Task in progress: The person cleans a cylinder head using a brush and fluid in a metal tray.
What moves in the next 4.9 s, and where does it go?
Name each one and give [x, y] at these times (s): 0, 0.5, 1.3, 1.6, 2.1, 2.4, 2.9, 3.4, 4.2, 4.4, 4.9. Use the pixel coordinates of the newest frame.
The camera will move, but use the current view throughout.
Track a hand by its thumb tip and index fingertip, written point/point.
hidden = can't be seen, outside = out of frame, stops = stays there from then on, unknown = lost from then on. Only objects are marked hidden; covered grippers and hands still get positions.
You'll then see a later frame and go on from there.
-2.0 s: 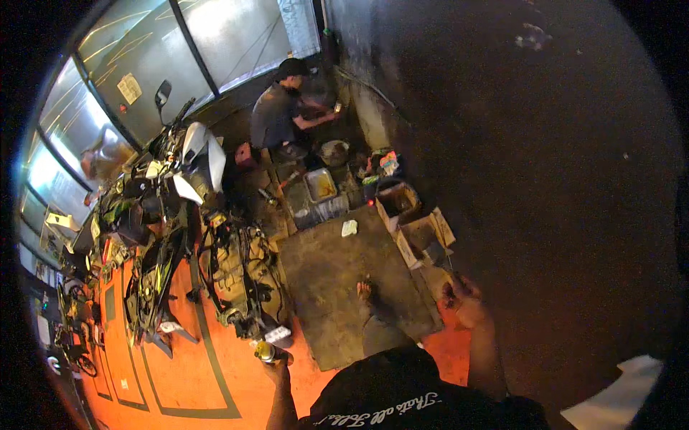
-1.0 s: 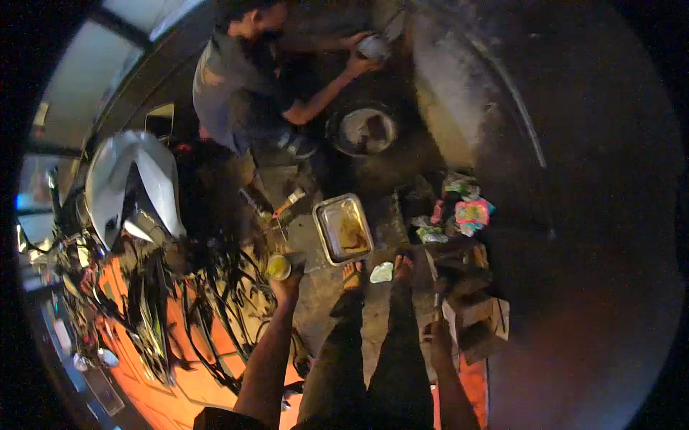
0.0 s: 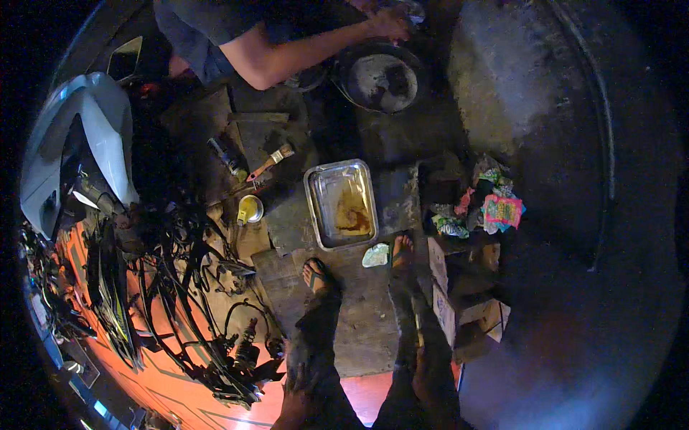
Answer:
paintbrush with orange-tipped wooden handle: [419, 339] [402, 216] [408, 226] [410, 223] [415, 215] [409, 222] [409, 222] [403, 231] [398, 221] [402, 215] [367, 217]
left hand: [322, 400]/[314, 376] [318, 298]/[323, 284] [356, 295]/[362, 282] [359, 301]/[364, 287] [359, 296]/[365, 282] [371, 299]/[374, 277] [367, 302]/[374, 285] [365, 296]/[372, 281] [347, 262]/[344, 243] [317, 207]/[313, 192] [305, 199]/[304, 199]
right hand: [425, 352]/[428, 343] [404, 241]/[405, 219] [418, 228]/[424, 225] [419, 225]/[430, 224] [424, 230]/[425, 216] [415, 238]/[421, 236] [417, 239]/[424, 239] [412, 246]/[418, 246] [393, 225]/[398, 216] [392, 219]/[397, 214] [363, 223]/[359, 208]

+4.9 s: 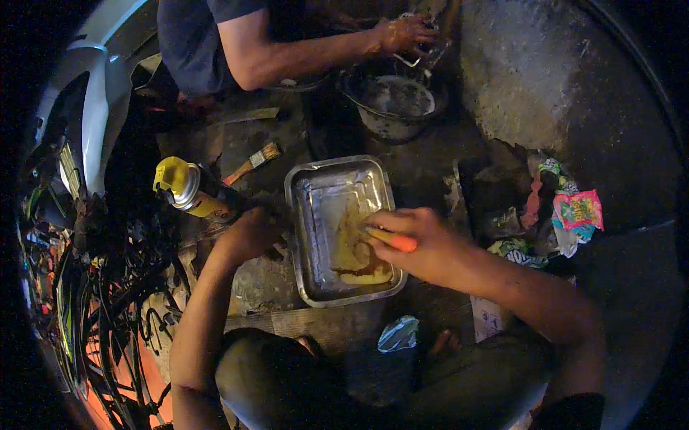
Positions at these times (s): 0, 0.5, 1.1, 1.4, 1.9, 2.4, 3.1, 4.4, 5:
paintbrush with orange-tipped wooden handle: [385, 236] [379, 212] [379, 214] [370, 227] [365, 225] [361, 230] [352, 246] [359, 261] [362, 247]
metal cylinder head: [415, 41] [415, 41] [415, 41] [415, 41] [415, 41] [415, 41] [415, 41] [496, 123] [497, 115]
left hand: [286, 221]/[286, 227] [298, 226]/[295, 234] [302, 224]/[298, 233] [299, 222]/[296, 230] [297, 227]/[291, 227] [337, 161]/[319, 146] [454, 152]/[410, 126] [482, 127]/[464, 110] [470, 105]/[466, 99]
right hand: [378, 247]/[370, 220] [362, 231]/[364, 216] [365, 234]/[367, 219] [361, 243]/[363, 225] [362, 249]/[367, 237] [359, 254]/[363, 241] [358, 254]/[354, 245] [363, 264]/[355, 255] [362, 259]/[356, 248]

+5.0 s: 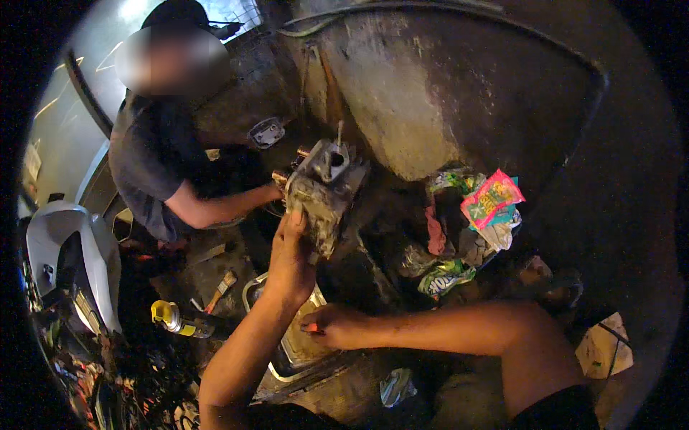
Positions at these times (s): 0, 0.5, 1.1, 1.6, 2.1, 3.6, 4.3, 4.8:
paintbrush with orange-tipped wooden handle: [310, 328] [332, 304] [323, 300] [323, 297] [305, 286] [350, 260] [339, 304] [236, 352]
metal cylinder head: [326, 193] [220, 278] [108, 288] [70, 364] [89, 393] [231, 370] [233, 368] [226, 377]
left hand: [290, 207]/[313, 191] [203, 315]/[208, 282] [87, 323]/[96, 282] [97, 411]/[95, 386] unknown
right hand: [313, 337]/[307, 330] [322, 323]/[316, 310] [315, 317]/[313, 303] [311, 313]/[309, 298] [299, 300]/[303, 288] [341, 274]/[347, 263] [330, 321]/[329, 305] [232, 369]/[225, 356]

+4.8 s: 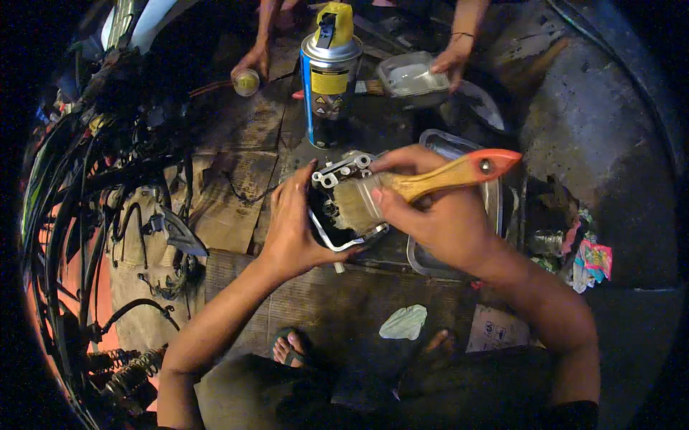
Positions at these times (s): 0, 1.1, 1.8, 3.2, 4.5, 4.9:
paintbrush with orange-tipped wooden handle: [422, 184] [443, 205] [388, 223] [500, 135] [501, 210] [511, 224]
metal cylinder head: [347, 201] [359, 203] [347, 202] [349, 199] [453, 207] [457, 210]
left hand: [350, 248]/[315, 164] [350, 250]/[320, 168] [357, 251]/[315, 172] [351, 245]/[313, 173] [442, 248]/[434, 178] [425, 247]/[440, 175]
right hand: [380, 198]/[380, 172] [425, 208]/[403, 185] [377, 233]/[351, 208] [469, 140]/[474, 125] [485, 223]/[487, 214] [494, 228]/[498, 216]

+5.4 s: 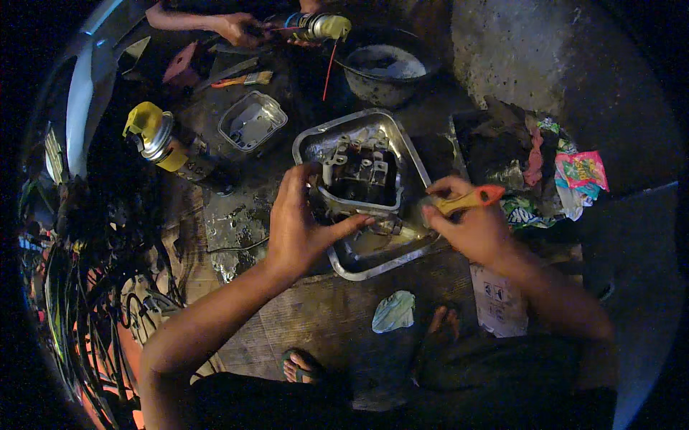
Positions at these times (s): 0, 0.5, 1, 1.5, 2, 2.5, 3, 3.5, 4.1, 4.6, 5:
paintbrush with orange-tipped wooden handle: [454, 203] [413, 213] [396, 224] [388, 177] [399, 169] [384, 183] [382, 190] [387, 194] [391, 193] [373, 167] [387, 169]
metal cylinder head: [361, 180] [354, 180] [353, 177] [344, 183] [356, 177] [348, 175] [347, 176] [344, 184] [349, 180] stops
left hand: [363, 220]/[320, 162] [363, 218]/[304, 156] [361, 217]/[304, 158] [364, 219]/[306, 155] [366, 219]/[310, 155] [357, 219]/[300, 155] [361, 219]/[307, 153] stops
right hand: [429, 212]/[436, 196] [382, 212]/[368, 183] [362, 218]/[352, 187] [351, 195]/[343, 169] [377, 204]/[366, 184] [373, 211]/[359, 184] [360, 206]/[350, 179] [355, 210]/[346, 179] [373, 208]/[367, 183] [348, 196]/[338, 173] [372, 204]/[363, 182]

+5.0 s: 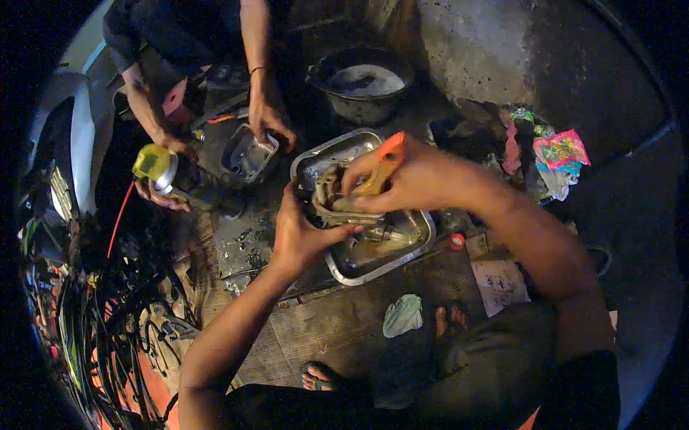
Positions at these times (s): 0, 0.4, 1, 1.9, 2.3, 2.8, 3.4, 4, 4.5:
paintbrush with orange-tipped wooden handle: [372, 177] [401, 189] [402, 187] [388, 199] [424, 169] [419, 158] [372, 182] [364, 161] [403, 146]
left hand: [354, 229]/[306, 177] [360, 227]/[312, 174] [361, 229]/[308, 174] [361, 227]/[317, 174] [360, 228]/[312, 173] [365, 227]/[320, 172] [358, 232]/[309, 178] stops
right hand: [362, 209]/[354, 192] [383, 207]/[372, 185] [368, 184]/[364, 160] [362, 207]/[356, 188] [378, 177]/[377, 148] [380, 175]/[376, 150] [362, 211]/[353, 193] [354, 203]/[353, 191] [380, 172]/[374, 156]

